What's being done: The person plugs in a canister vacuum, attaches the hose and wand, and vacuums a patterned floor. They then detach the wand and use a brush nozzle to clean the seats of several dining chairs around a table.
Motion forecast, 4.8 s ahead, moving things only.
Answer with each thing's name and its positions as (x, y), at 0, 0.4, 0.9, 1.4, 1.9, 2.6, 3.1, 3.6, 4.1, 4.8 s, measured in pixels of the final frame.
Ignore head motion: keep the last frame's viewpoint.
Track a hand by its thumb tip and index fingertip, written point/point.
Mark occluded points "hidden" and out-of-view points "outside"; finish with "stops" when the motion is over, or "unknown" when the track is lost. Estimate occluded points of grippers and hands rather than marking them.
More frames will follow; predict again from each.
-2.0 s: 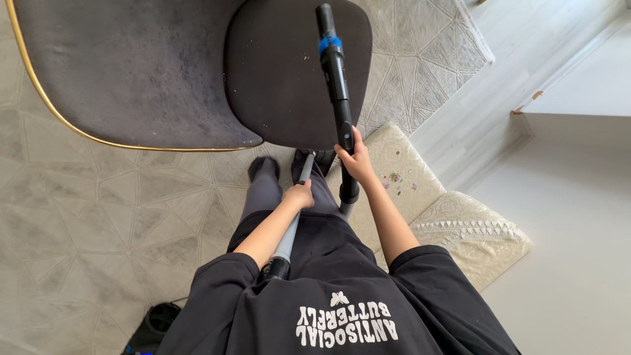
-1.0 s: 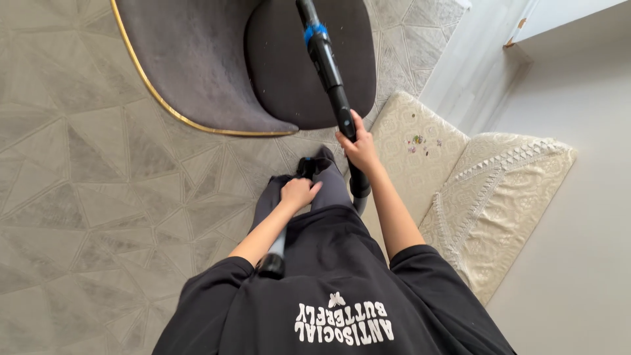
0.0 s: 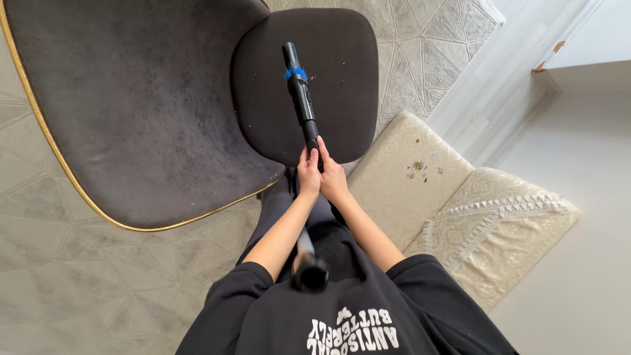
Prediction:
black vacuum hose handle with blue brush nozzle: (310, 130) (310, 101) (336, 119) (291, 145) (313, 139) (291, 150) (283, 113) (277, 138) (267, 115) (272, 152)
left hand: (315, 148)/(309, 142) (318, 108)/(304, 99) (343, 129)/(333, 112) (298, 155)/(285, 139) (322, 151)/(309, 132) (299, 161)/(285, 145) (293, 120)/(276, 106) (286, 147)/(271, 133) (274, 118)/(259, 107) (281, 151)/(264, 147)
right hand: (310, 159)/(320, 130) (304, 138)/(317, 112) (326, 152)/(341, 128) (296, 173)/(309, 149) (307, 172)/(319, 149) (294, 179)/(303, 156) (285, 147)/(290, 122) (283, 173)/(286, 149) (274, 146)/(275, 120) (288, 179)/(282, 155)

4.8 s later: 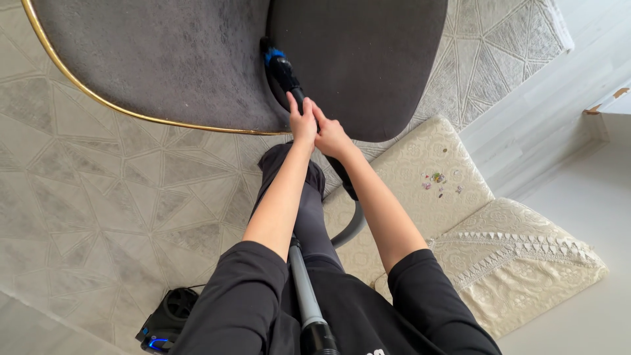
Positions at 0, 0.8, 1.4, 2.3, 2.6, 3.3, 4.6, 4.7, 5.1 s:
black vacuum hose handle with blue brush nozzle: (298, 97) (336, 106) (316, 121) (330, 123) (345, 86) (314, 95) (371, 129) (378, 139) (308, 151)
left hand: (309, 98)/(289, 91) (346, 117)/(324, 101) (325, 126)/(305, 115) (288, 48)/(301, 50) (335, 94)/(352, 108) (321, 104)/(305, 93) (376, 143)/(364, 123) (381, 154)/(373, 133) (318, 165)/(307, 149)
right hand: (308, 133)/(308, 102) (336, 150)/(343, 116) (322, 156)/(324, 125) (339, 177)/(349, 146) (336, 133)/(353, 104) (314, 130)/(324, 101) (357, 165)/(375, 144) (357, 174)/(378, 156) (296, 189)/(312, 166)

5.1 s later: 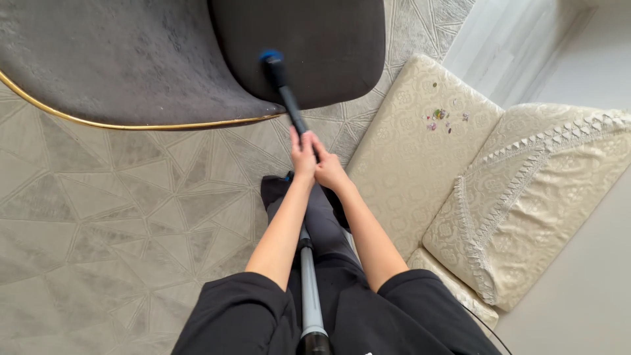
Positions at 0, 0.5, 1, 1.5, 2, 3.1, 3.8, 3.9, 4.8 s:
black vacuum hose handle with blue brush nozzle: (299, 123) (340, 146) (352, 93) (288, 91) (351, 25) (321, 8) (355, 81) (359, 95) (386, 158)
left hand: (313, 131)/(297, 123) (354, 156)/(333, 151) (360, 115)/(342, 98) (299, 96)/(278, 92) (354, 39)/(343, 26) (324, 24)/(310, 14) (360, 100)/(348, 85) (363, 112)/(352, 97) (391, 170)/(381, 156)
right hand: (302, 163)/(308, 136) (356, 181)/(355, 154) (346, 140)/(360, 112) (303, 122)/(301, 95) (339, 60)/(355, 35) (319, 56)/(328, 23) (351, 127)/(364, 97) (353, 139)/(366, 108) (383, 199)/(393, 173)

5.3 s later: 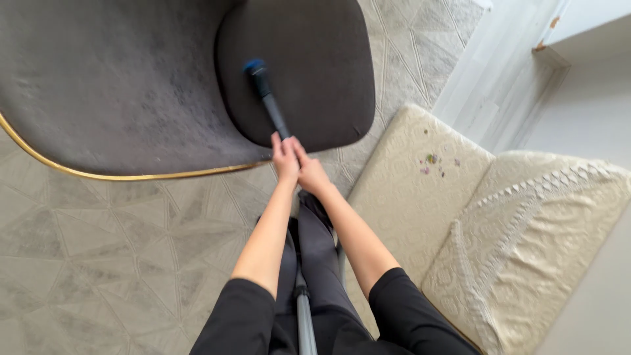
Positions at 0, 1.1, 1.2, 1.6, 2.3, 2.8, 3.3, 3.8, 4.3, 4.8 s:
black vacuum hose handle with blue brush nozzle: (281, 128) (282, 112) (292, 103) (349, 92) (349, 126) (300, 136) outside hidden hidden hidden
grey vacuum wand with black floor head: (304, 311) (304, 311) (304, 311) (304, 311) (304, 311) (304, 311) (159, 334) outside outside outside
left hand: (288, 141)/(277, 134) (297, 118)/(278, 112) (307, 111)/(288, 104) (356, 106)/(344, 94) (349, 154)/(338, 136) (285, 250)/(329, 240) outside unknown
right hand: (287, 168)/(289, 138) (301, 141)/(301, 117) (310, 134)/(311, 111) (346, 128)/(357, 106) (349, 182)/(363, 148) (312, 201)/(327, 157) outside outside unknown

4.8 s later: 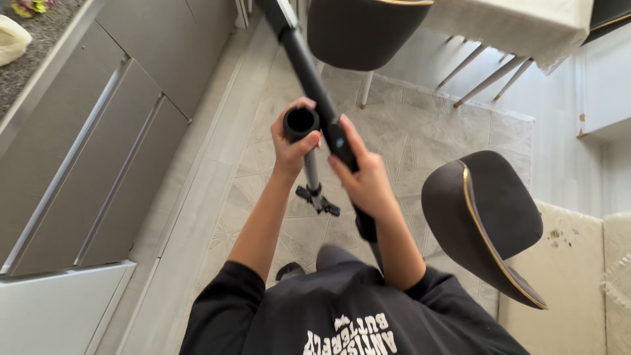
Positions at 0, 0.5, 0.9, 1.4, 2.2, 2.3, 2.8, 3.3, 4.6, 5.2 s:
black vacuum hose handle with blue brush nozzle: (323, 108) outside outside outside outside outside outside outside (346, 69) (326, 68)
grey vacuum wand with black floor head: (310, 163) (283, 51) (277, 1) outside outside outside (288, 67) stops
dark grey dining chair with gold trim: (363, 32) (363, 32) (363, 32) (363, 32) (363, 32) (363, 32) (363, 32) (357, 44) (320, 127) (299, 142)
left hand: (321, 133)/(312, 105) outside outside outside outside outside outside (363, 28)/(363, 26) (305, 145)/(306, 143) (287, 145)/(287, 145)
right hand: (329, 162)/(340, 115) (307, 9)/outside outside outside outside outside outside (378, 7)/(389, 9) (339, 99)/(351, 105) (327, 93)/(337, 94)

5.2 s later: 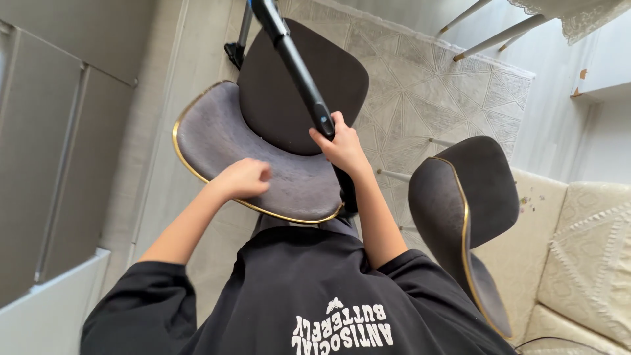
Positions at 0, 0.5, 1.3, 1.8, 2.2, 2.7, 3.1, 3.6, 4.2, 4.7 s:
black vacuum hose handle with blue brush nozzle: (310, 94) (349, 91) (300, 73) (296, 111) (308, 126) (342, 131) (372, 130) (346, 74) (299, 75) (319, 76)
dark grey dining chair with gold trim: (276, 133) (266, 142) stops
left hand: (262, 188)/(262, 182) (354, 97)/(355, 102) (308, 75)/(293, 77) (306, 111)/(292, 120) (313, 124)/(301, 135) (337, 129)/(327, 143) (362, 126)/(353, 141) (357, 79)/(336, 75) (309, 79)/(294, 81) (331, 81)/(314, 85)
right hand: (312, 133)/(325, 130) (366, 130)/(366, 96) (310, 95)/(306, 74) (321, 123)/(305, 106) (332, 129)/(317, 121) (357, 133)/(341, 127) (382, 133)/(368, 127) (363, 99)/(357, 74) (314, 98)/(308, 77) (339, 98)/(332, 81)

